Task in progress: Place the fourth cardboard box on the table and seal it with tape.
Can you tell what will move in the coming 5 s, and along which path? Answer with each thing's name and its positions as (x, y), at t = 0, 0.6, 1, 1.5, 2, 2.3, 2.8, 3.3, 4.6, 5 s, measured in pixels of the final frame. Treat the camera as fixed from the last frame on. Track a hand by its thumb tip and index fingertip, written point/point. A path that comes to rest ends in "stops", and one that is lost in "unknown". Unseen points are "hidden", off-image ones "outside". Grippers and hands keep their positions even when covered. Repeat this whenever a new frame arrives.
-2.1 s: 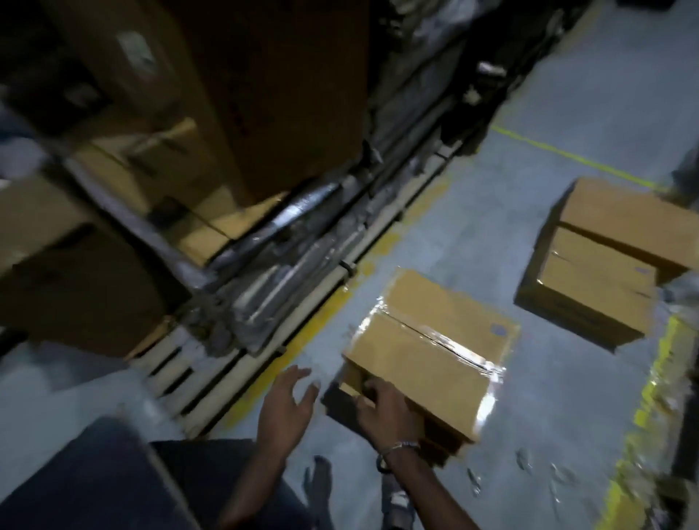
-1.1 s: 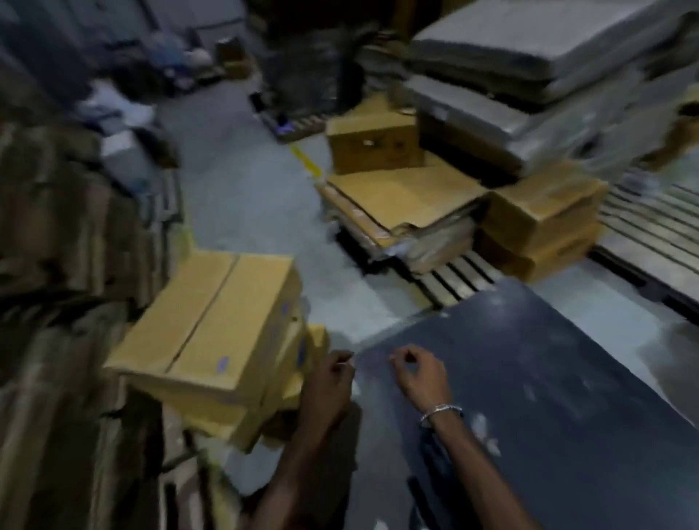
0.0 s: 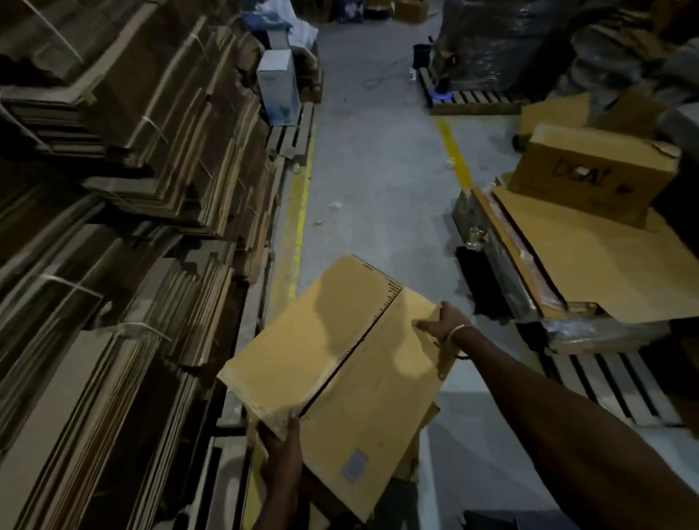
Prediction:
brown cardboard box: (344, 374) (528, 405) outside outside outside outside stops
left hand: (287, 405)/(269, 423) (438, 370)/(401, 362) outside outside outside outside outside unknown
right hand: (411, 323)/(441, 312) (686, 441)/outside outside unknown

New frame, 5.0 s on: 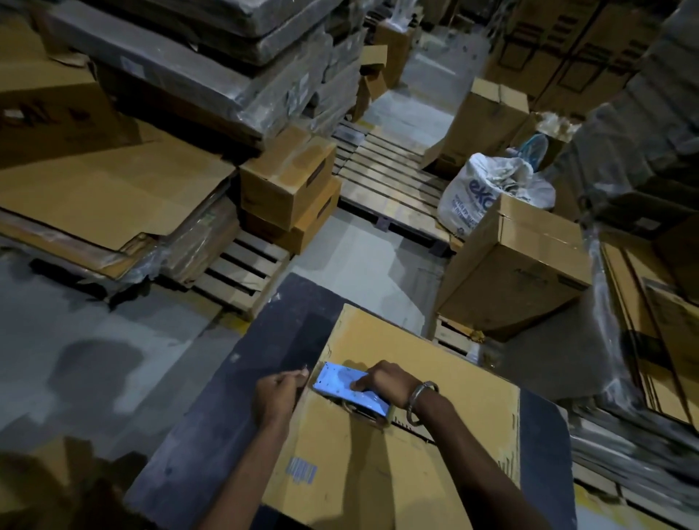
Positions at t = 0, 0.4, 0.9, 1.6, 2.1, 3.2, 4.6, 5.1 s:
blue tape dispenser: (353, 392) (347, 392) (344, 385) (345, 384) (401, 408) (431, 423) (540, 477) (539, 477)
left hand: (308, 371)/(308, 377) (313, 363)/(289, 353) (312, 373)/(315, 374) (312, 368)/(310, 369) (314, 369)/(311, 374) (338, 386)/(313, 368) (455, 487)/(439, 430) outside/(506, 470)
right hand: (350, 383)/(369, 393) (343, 381)/(360, 390) (335, 374)/(358, 372) (338, 375)/(364, 387) (388, 398)/(418, 410) (420, 420)/(448, 424) (550, 483)/(574, 505) (550, 483)/(570, 507)

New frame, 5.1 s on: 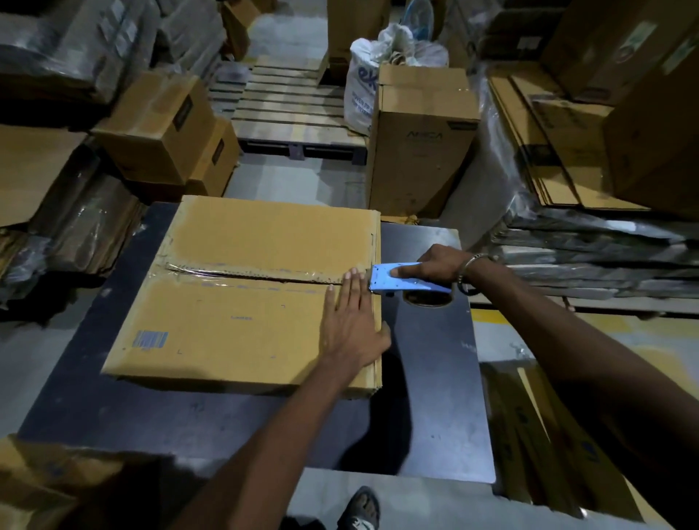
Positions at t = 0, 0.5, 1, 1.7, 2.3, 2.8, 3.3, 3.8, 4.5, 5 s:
brown cardboard box: (262, 288) (262, 288) (262, 288) (262, 288) (262, 288) (262, 288) (262, 288) (265, 281) (249, 281) (211, 328)
blue tape dispenser: (413, 281) (435, 295) (414, 302) (447, 341) (458, 357) (455, 364) stops
left hand: (388, 322)/(359, 276) (380, 319)/(361, 276) (382, 320)/(362, 275) (383, 316)/(362, 274) (366, 304)/(352, 279) (351, 325)/(357, 292) (240, 279)/(213, 255) (191, 249)/(163, 257) (248, 282)/(254, 259) (348, 305)/(352, 278)
right hand: (392, 268)/(422, 284) (422, 278)/(447, 298) (403, 285)/(426, 304) (445, 332)/(463, 347) (433, 323)/(432, 334) (379, 273)/(381, 279) (350, 273)/(382, 286) (340, 271)/(368, 296) (339, 268)/(371, 292) (406, 318)/(399, 340)

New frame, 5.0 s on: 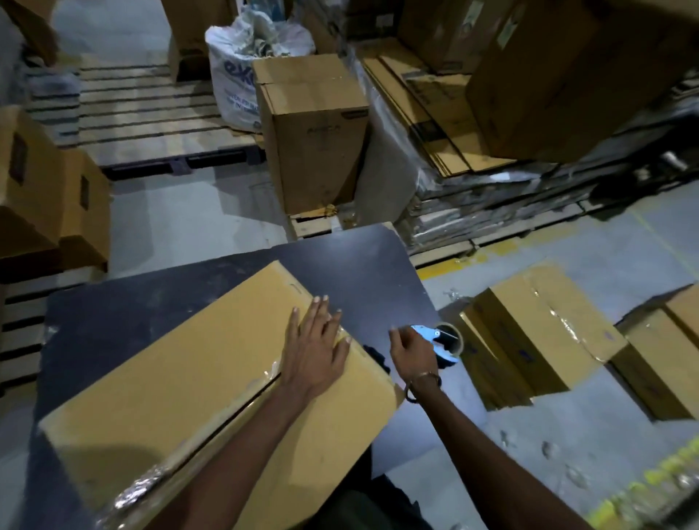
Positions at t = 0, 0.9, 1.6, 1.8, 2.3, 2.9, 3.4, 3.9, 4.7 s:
brown cardboard box: (224, 421) (241, 406) stops
blue tape dispenser: (437, 344) (412, 318) (346, 299) (347, 306) (345, 311) (351, 317) (330, 305) (308, 286) (295, 281)
left hand: (343, 338)/(334, 309) (358, 300)/(350, 289) (321, 276)/(322, 284) (312, 280)/(316, 289) (308, 284)/(316, 291) (304, 278)/(321, 300) (293, 274)/(292, 279) (273, 237)/(267, 248) (277, 258)/(275, 263)
right hand: (393, 328)/(394, 349) (424, 327)/(428, 322) (351, 309)/(365, 305) (347, 313)/(348, 310) (344, 316)/(339, 315) (351, 319)/(342, 320) (327, 305)/(322, 307) (300, 284)/(303, 292) (282, 269)/(295, 280)

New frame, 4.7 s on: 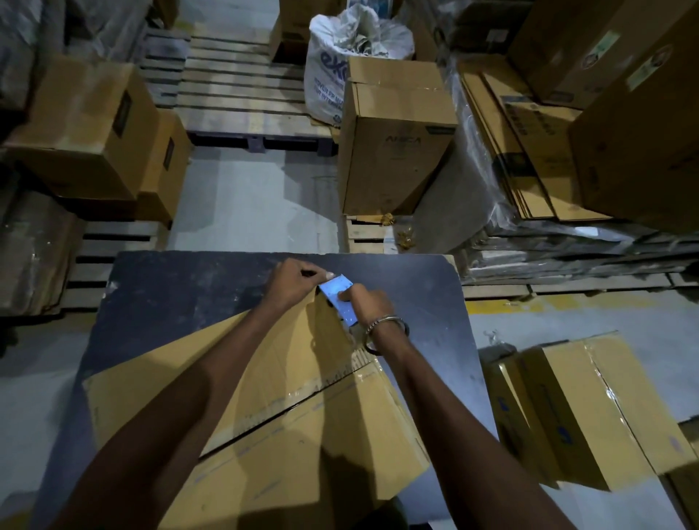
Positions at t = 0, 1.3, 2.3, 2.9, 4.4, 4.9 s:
blue tape dispenser: (342, 299) (371, 350) (390, 395) (414, 440) outside (423, 503)
left hand: (332, 276)/(328, 278) (367, 286)/(353, 279) (390, 320)/(376, 292) (406, 345)/(384, 313) (425, 380)/(404, 342) (425, 382)/(402, 346)
right hand: (336, 293)/(345, 303) (369, 341)/(388, 363) (399, 398)/(410, 399) (422, 444)/(435, 445) outside (442, 514)/(447, 526)

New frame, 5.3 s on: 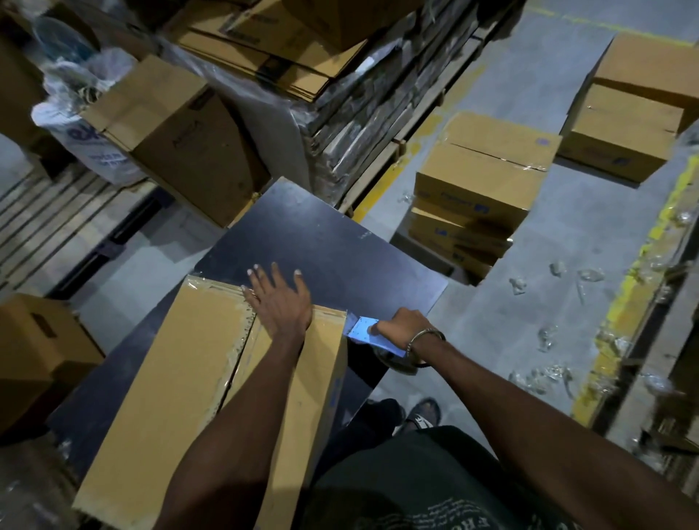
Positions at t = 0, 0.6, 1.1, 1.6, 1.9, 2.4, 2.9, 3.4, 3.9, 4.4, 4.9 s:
blue tape dispenser: (380, 340) (393, 288) (388, 297) (390, 300) (390, 300) (390, 300) (390, 300) (390, 300) (390, 300) hidden hidden
left hand: (295, 272)/(269, 266) (297, 271)/(271, 264) (315, 320)/(288, 291) (300, 322)/(286, 302) (300, 321)/(287, 302) (301, 322)/(287, 304) (267, 327)/(252, 313) (241, 333)/(231, 319) (238, 328)/(214, 314) (232, 321)/(200, 312) (229, 327)/(205, 316)
right hand: (372, 328)/(389, 334) (382, 296)/(398, 291) (376, 314)/(381, 307) (319, 312)/(340, 308) (331, 286)/(327, 317) (330, 295)/(341, 315) (302, 310)/(316, 311) (260, 311)/(268, 288) (226, 287)/(249, 291) (204, 273)/(232, 279) (177, 282)/(190, 260)

